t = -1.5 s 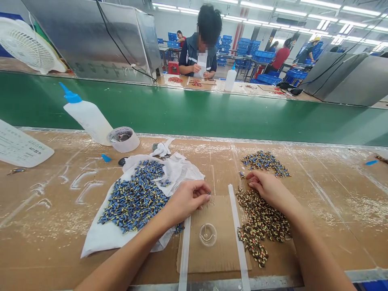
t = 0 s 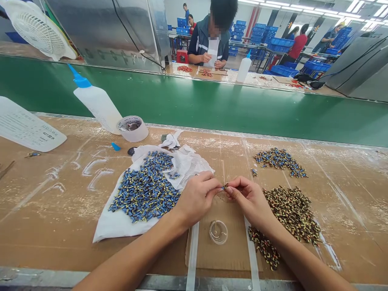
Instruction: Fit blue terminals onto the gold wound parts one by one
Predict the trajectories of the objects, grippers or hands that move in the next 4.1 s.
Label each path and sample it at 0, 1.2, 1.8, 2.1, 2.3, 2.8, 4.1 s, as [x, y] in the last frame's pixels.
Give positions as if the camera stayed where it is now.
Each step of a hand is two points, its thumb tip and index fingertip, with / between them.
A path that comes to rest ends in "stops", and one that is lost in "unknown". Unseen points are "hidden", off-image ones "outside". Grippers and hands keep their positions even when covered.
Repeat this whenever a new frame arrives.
small gold wound part: [227, 186] [223, 196] [226, 187] [224, 188] [224, 189] [224, 192] [224, 193]
left hand: [220, 187]/[222, 192] [216, 193]/[217, 201] [220, 191]/[221, 195] [218, 190]/[215, 199] [215, 193]/[214, 201] [213, 198]/[213, 204] [214, 197]/[217, 204]
right hand: [227, 188]/[227, 191] [225, 195]/[226, 200] [228, 189]/[227, 189] [226, 189]/[224, 190] [225, 190]/[226, 196] [225, 194]/[227, 202] [225, 193]/[228, 201]

